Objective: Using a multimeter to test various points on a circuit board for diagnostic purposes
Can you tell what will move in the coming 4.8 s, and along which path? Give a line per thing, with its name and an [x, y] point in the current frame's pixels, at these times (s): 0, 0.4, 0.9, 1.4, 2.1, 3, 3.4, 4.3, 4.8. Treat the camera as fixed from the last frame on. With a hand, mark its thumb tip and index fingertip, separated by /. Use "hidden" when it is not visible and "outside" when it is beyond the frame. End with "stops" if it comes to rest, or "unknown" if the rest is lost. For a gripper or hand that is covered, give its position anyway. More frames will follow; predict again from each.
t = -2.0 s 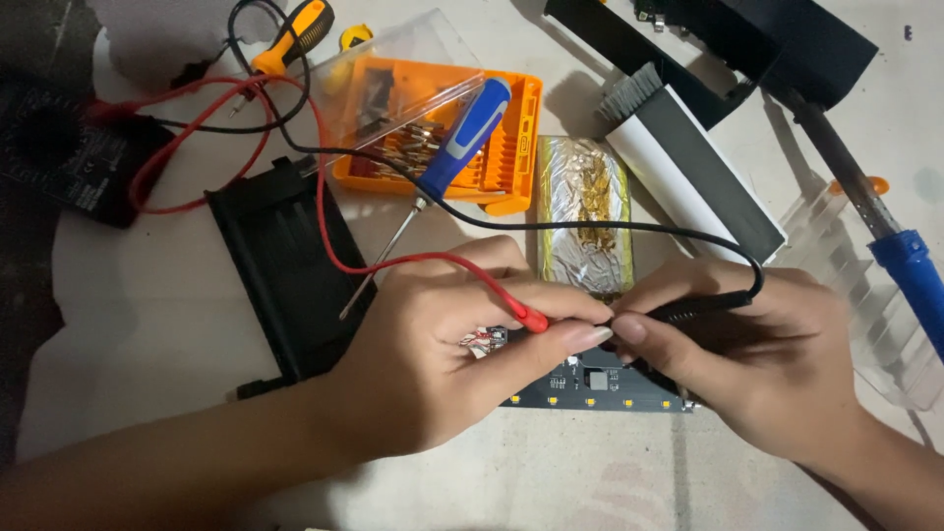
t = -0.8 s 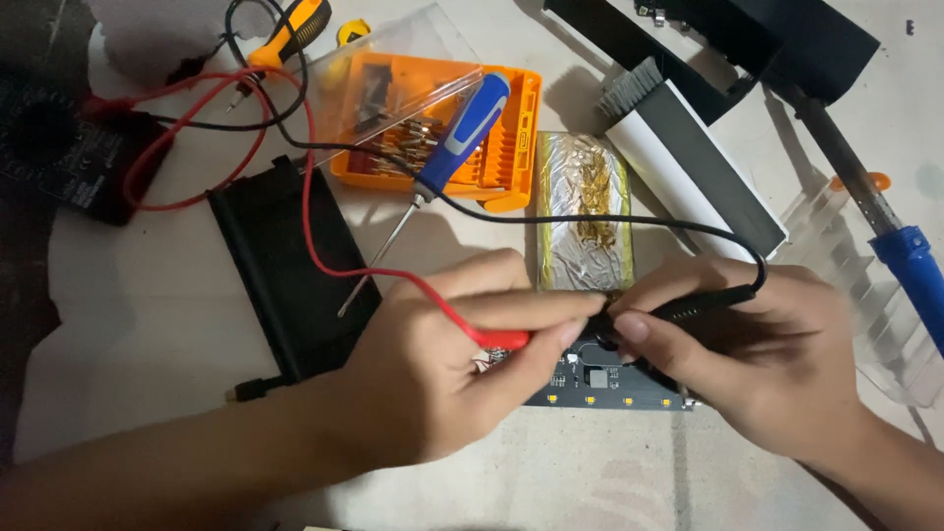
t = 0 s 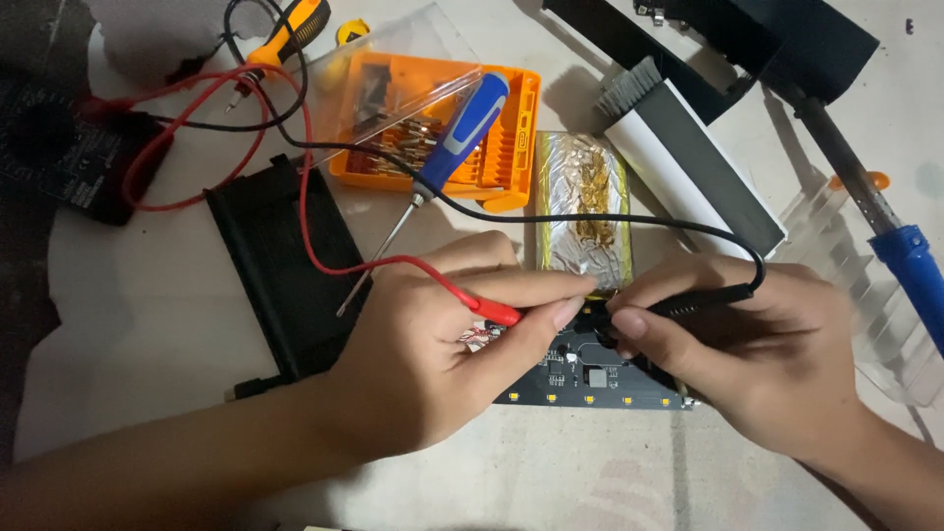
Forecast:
left hand: [565, 305]/[591, 274] [565, 305]/[594, 278] [562, 302]/[587, 276] [563, 302]/[589, 276] [565, 302]/[591, 279] [571, 303]/[586, 298] [563, 301]/[584, 296] [570, 298]/[583, 279] [567, 298]/[579, 287]
right hand: [618, 317]/[619, 326] [618, 323]/[622, 328] [620, 323]/[623, 332] [622, 327]/[623, 327] [634, 315]/[622, 314] [626, 310]/[622, 319] [631, 302]/[625, 318] [633, 300]/[627, 319] [673, 273]/[668, 267]

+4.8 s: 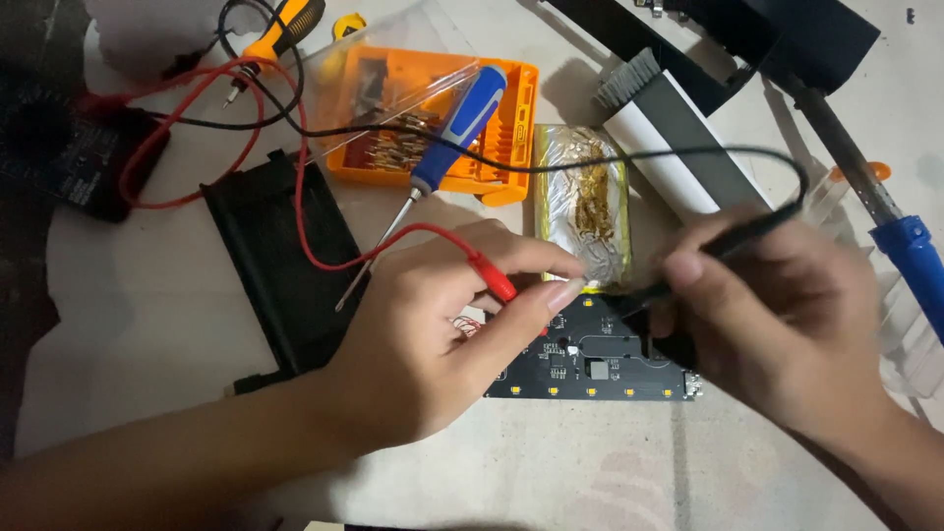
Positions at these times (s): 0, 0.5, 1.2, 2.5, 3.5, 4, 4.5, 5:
left hand: [565, 290]/[577, 280] [596, 331]/[597, 285] [573, 288]/[571, 255] [611, 325]/[593, 309] [602, 337]/[605, 324] [603, 326]/[614, 306] [601, 328]/[615, 317] [608, 346]/[597, 327]
right hand: [673, 265]/[667, 260] [669, 248]/[668, 262] [660, 261]/[652, 266] [655, 261]/[656, 270] [656, 263]/[661, 275] [661, 259]/[663, 271] [658, 261]/[668, 280] [653, 260]/[658, 272]

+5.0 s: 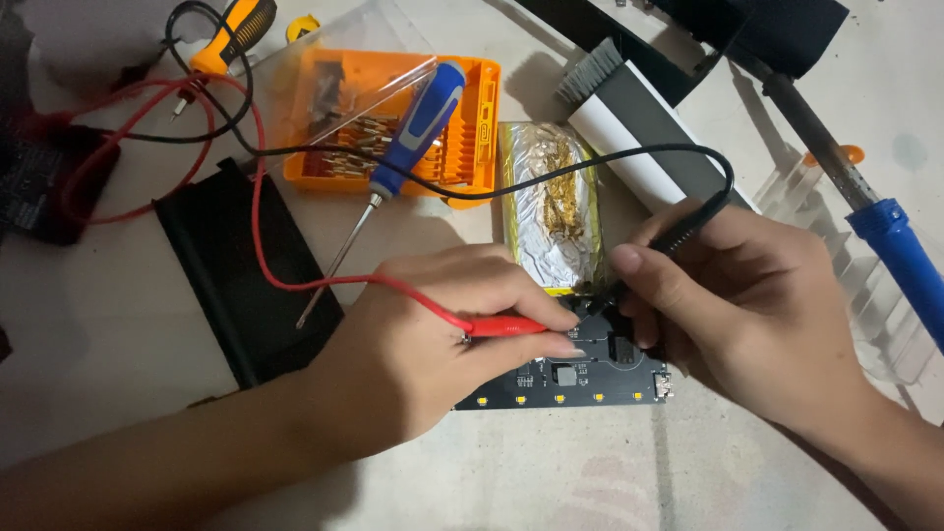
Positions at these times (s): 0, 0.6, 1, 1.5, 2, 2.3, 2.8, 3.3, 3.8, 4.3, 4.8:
left hand: [576, 352]/[563, 334] [574, 344]/[560, 338] [574, 351]/[560, 340] [564, 349]/[566, 340] [570, 358]/[564, 340] [563, 357]/[564, 353] stops

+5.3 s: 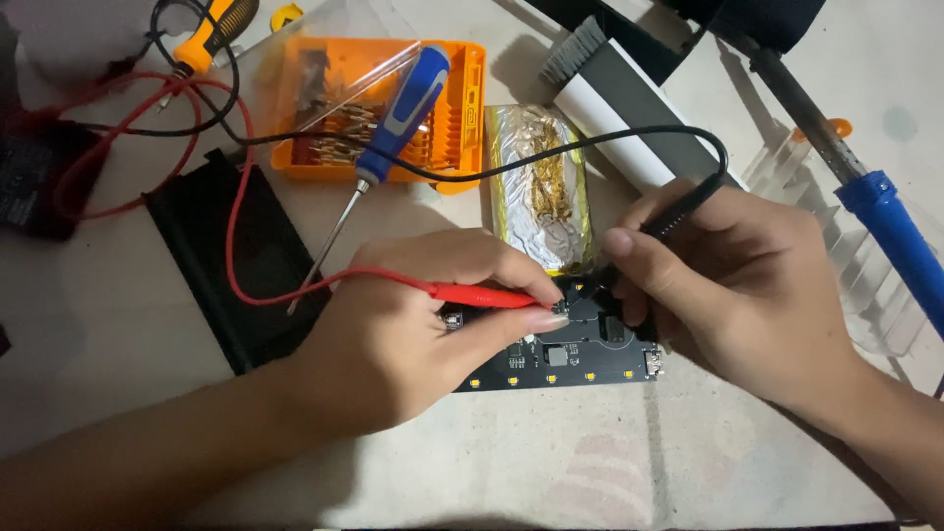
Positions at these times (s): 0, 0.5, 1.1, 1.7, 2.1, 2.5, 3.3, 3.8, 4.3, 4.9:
left hand: [555, 318]/[548, 305] [557, 318]/[545, 304] [556, 316]/[547, 307] [556, 320]/[551, 320] [553, 316]/[549, 298] [558, 312]/[546, 307] [550, 300]/[554, 270] [543, 275]/[534, 281] [536, 264]/[530, 280] [513, 247]/[513, 296]

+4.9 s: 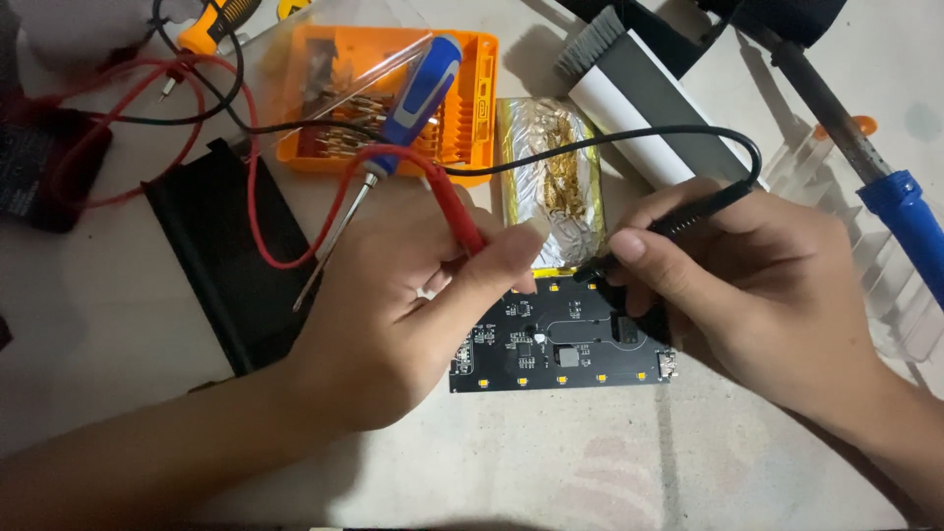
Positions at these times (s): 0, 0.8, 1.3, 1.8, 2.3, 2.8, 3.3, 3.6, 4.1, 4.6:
left hand: [531, 245]/[527, 296] [540, 261]/[520, 300] [540, 259]/[516, 298] [547, 269]/[505, 305] [556, 286]/[508, 310] [552, 282]/[504, 317] [554, 282]/[506, 317] [556, 288]/[472, 328] [555, 282]/[507, 317] [557, 291]/[496, 323]

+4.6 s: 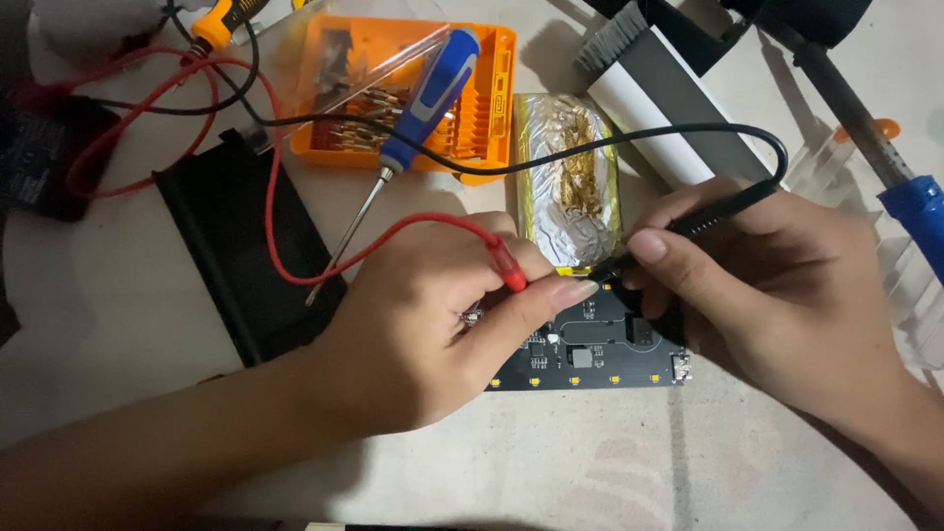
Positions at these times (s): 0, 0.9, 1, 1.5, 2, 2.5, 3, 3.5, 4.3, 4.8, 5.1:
left hand: [579, 291]/[515, 323] [580, 288]/[501, 324] [576, 284]/[485, 325] [578, 298]/[487, 342] [582, 312]/[507, 344] [580, 309]/[511, 338] [586, 315]/[511, 346] [585, 315]/[512, 342] [590, 325]/[525, 348] [590, 325]/[517, 351] [591, 333]/[517, 358]

